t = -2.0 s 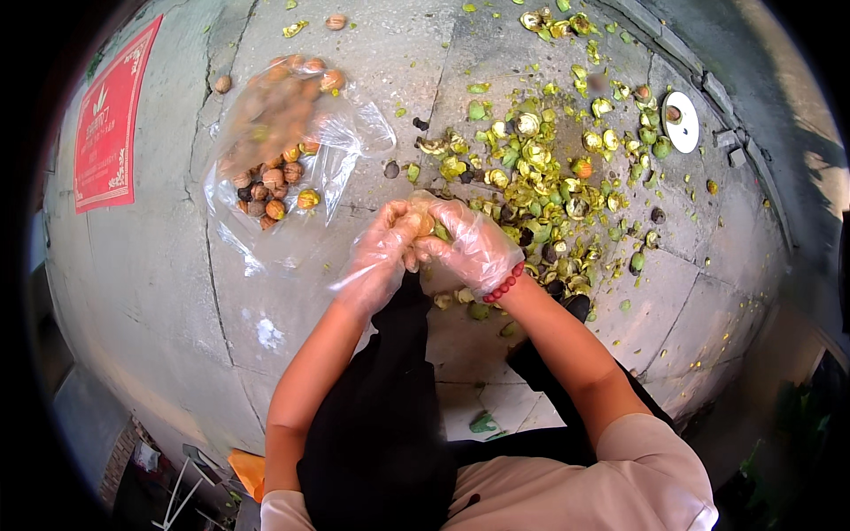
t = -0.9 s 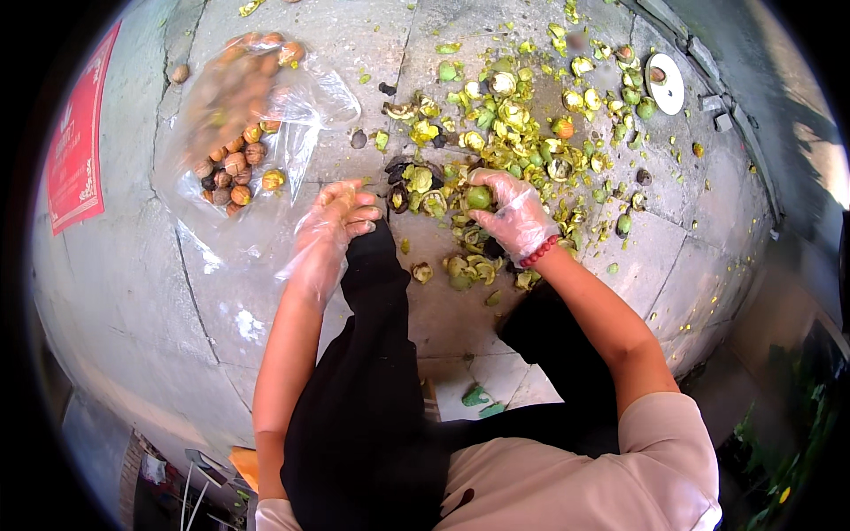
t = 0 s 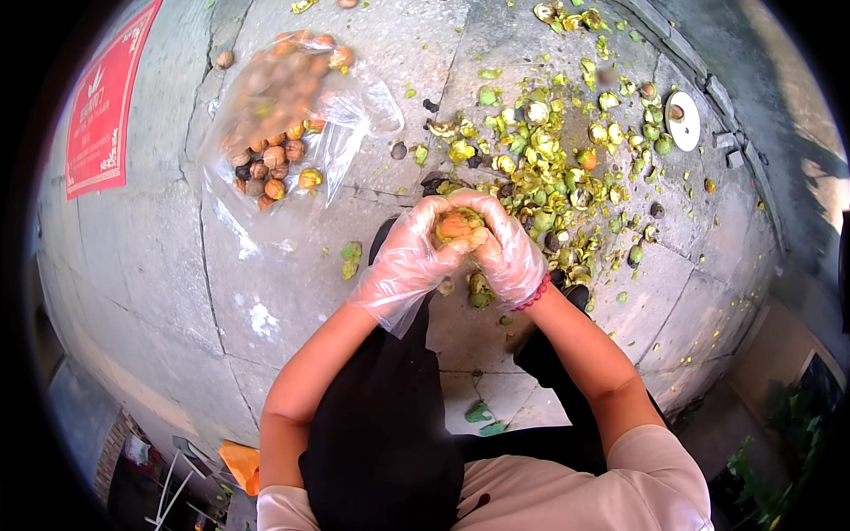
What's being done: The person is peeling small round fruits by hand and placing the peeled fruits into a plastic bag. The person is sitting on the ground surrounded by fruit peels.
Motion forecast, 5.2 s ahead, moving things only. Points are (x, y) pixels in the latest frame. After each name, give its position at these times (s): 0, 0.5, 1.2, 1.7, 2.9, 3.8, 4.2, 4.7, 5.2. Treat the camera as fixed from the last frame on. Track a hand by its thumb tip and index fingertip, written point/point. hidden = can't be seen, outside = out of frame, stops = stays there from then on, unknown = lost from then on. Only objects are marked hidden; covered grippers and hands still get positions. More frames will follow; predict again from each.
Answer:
walnut with yellow-green husk: (458, 227) (450, 222) (806, 288) hidden hidden (574, 141) (569, 142) (470, 202) (453, 205)
left hand: (470, 242)/(461, 206) (463, 243)/(447, 212) (398, 215)/(396, 216) (409, 204)/(407, 205) (394, 234)/(394, 235) (397, 229)/(395, 231) (416, 224)/(417, 225) (453, 190)/(463, 183) (431, 188)/(447, 191)
right hand: (472, 231)/(457, 204) (458, 223)/(460, 203) (734, 187)/(763, 168) (586, 146)/(597, 129) unknown

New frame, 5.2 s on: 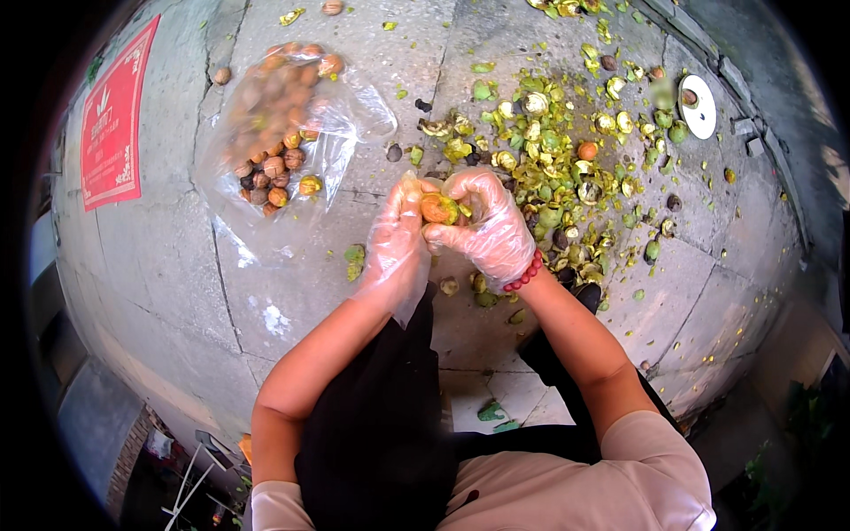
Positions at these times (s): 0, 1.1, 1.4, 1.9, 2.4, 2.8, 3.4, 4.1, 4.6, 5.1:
walnut with yellow-green husk: (440, 208) (500, 220) (496, 130) (485, 125) (397, 199) (367, 177) (332, 152) stops
left hand: (415, 192)/(434, 194) (442, 209)/(446, 193) (438, 216)/(437, 196) (398, 195)/(393, 180) (375, 196)/(393, 189) (245, 170)/(259, 150) (291, 195)/(303, 176) (315, 198)/(325, 183) (328, 202)/(339, 187) (335, 204)/(347, 191)
right hand: (432, 234)/(450, 198) (445, 210)/(447, 198) (471, 234)/(465, 221) (487, 149)/(484, 121) (468, 230)/(459, 210) (507, 320)/(480, 309) (525, 278)/(526, 260) (562, 282)/(586, 249) (535, 319)/(511, 299) (585, 171)/(602, 153)

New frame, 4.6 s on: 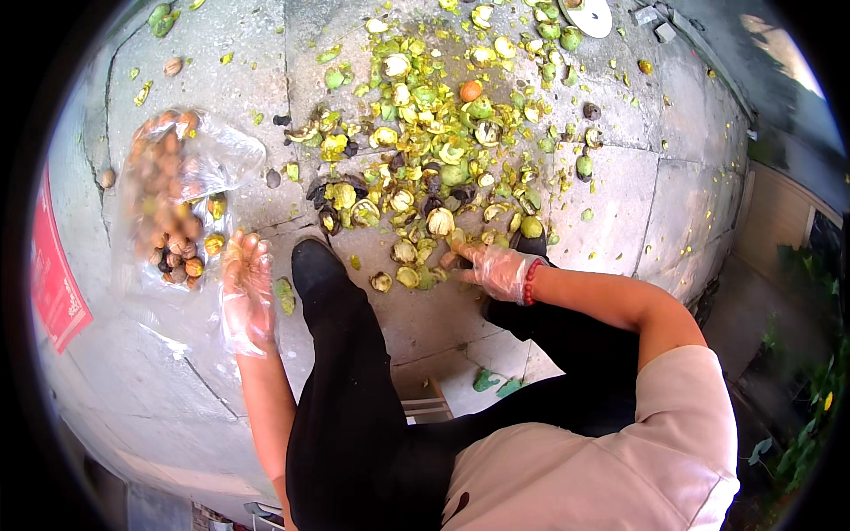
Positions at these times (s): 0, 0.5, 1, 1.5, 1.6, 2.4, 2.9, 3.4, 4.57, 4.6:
small wooden stool: (425, 404) (425, 404) (425, 404) (425, 404) (425, 404) (425, 404) (425, 404) (356, 463) hidden hidden
left hand: (233, 255)/(240, 235) (240, 254)/(248, 235) (253, 256)/(257, 239) (259, 257)/(262, 240) (256, 257)/(260, 241) (260, 285)/(262, 269) (307, 365)/(314, 362) (327, 391)/(336, 385) (312, 401)/(329, 390) (312, 402)/(330, 392)
right hand: (484, 280)/(452, 270) (478, 113)/(491, 89) (443, 130)/(444, 121) (410, 216)/(384, 174) (431, 229)/(402, 193) (684, 217)/(684, 201) (746, 295)/(740, 278) (461, 346)/(466, 343) (422, 372)/(424, 376) (422, 370)/(425, 373)

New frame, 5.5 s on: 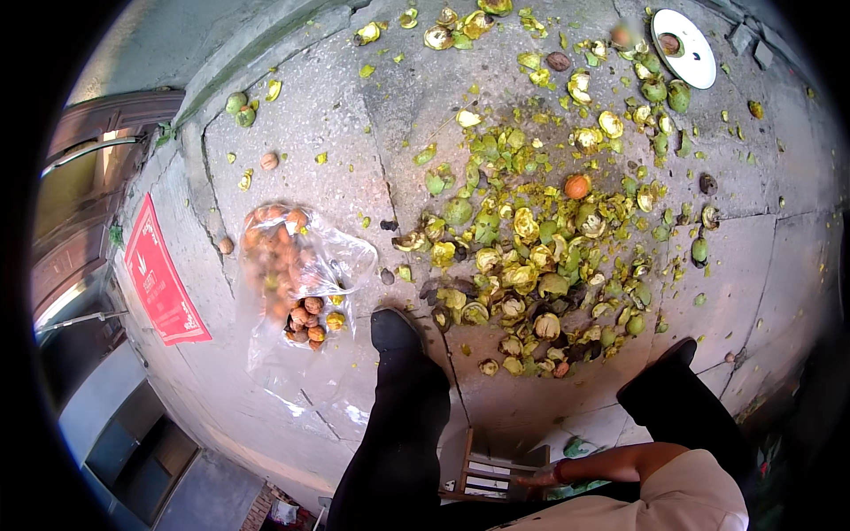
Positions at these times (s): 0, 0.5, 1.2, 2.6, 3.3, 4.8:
small wooden stool: (498, 475) (503, 466) (532, 442) (553, 472) stops
dark brown walnut: hidden hidden hidden (638, 519) hidden (604, 520)
left hand: (417, 425)/(446, 432) (414, 426)/(445, 441) (415, 438)/(440, 458) outside (598, 485)/(622, 444) outside/(608, 499)
right hand: (514, 479)/(521, 498) (506, 485)/(509, 485) (524, 452)/(524, 470) (666, 522)/(661, 499) (611, 506)/(618, 495) (626, 523)/(637, 508)

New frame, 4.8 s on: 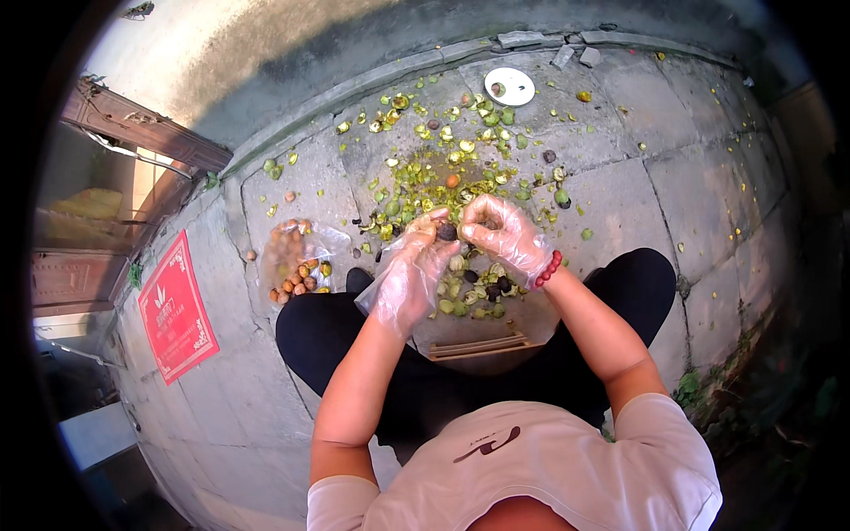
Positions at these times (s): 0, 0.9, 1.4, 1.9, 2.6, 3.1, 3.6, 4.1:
dark brown walnut: (448, 231) (443, 243) (441, 249) (260, 265) hidden hidden hidden hidden
left hand: (427, 225)/(439, 214) (428, 227)/(437, 235) (419, 230)/(454, 234) (232, 258)/(252, 254) (299, 291)/(299, 282) (307, 323)/(313, 314) (313, 272)/(316, 262) (390, 202)/(394, 201)
right hand: (464, 230)/(472, 228) (455, 254)/(447, 243) (489, 210)/(476, 198) (513, 210)/(505, 195) (463, 180)/(459, 157) (511, 96)/(510, 78) (539, 133)/(540, 126) (501, 122)/(519, 118)

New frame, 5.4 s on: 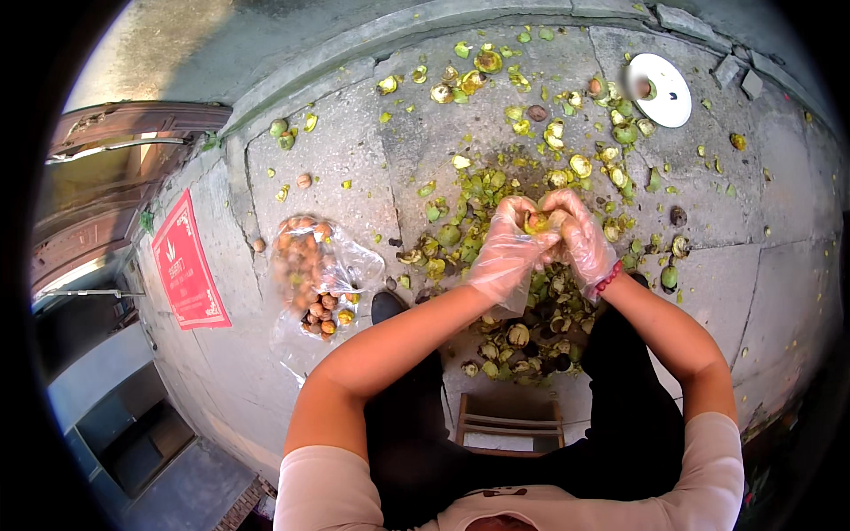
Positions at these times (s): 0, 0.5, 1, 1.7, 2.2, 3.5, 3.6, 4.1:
round green-husked walnut: (537, 223) (533, 226) (509, 209) hidden hidden hidden hidden hidden
half-husked brown walnut: (644, 89) (644, 89) (644, 89) (616, 142) (614, 206) (600, 224) (563, 224) (525, 221)
left hand: (557, 234)/(535, 212) (552, 237)/(527, 214) (518, 236)/(513, 205) (525, 192)/(539, 200) (608, 198)/(610, 203) (583, 200)/(604, 206) (558, 194)/(577, 195) (535, 198)/(530, 173)
right hand: (556, 212)/(544, 214) (547, 203)/(537, 212) (618, 138)/(622, 117) (612, 145)/(616, 124) (637, 214)/(628, 209) (656, 217)/(632, 218) (641, 216)/(630, 207) (716, 184)/(727, 172)

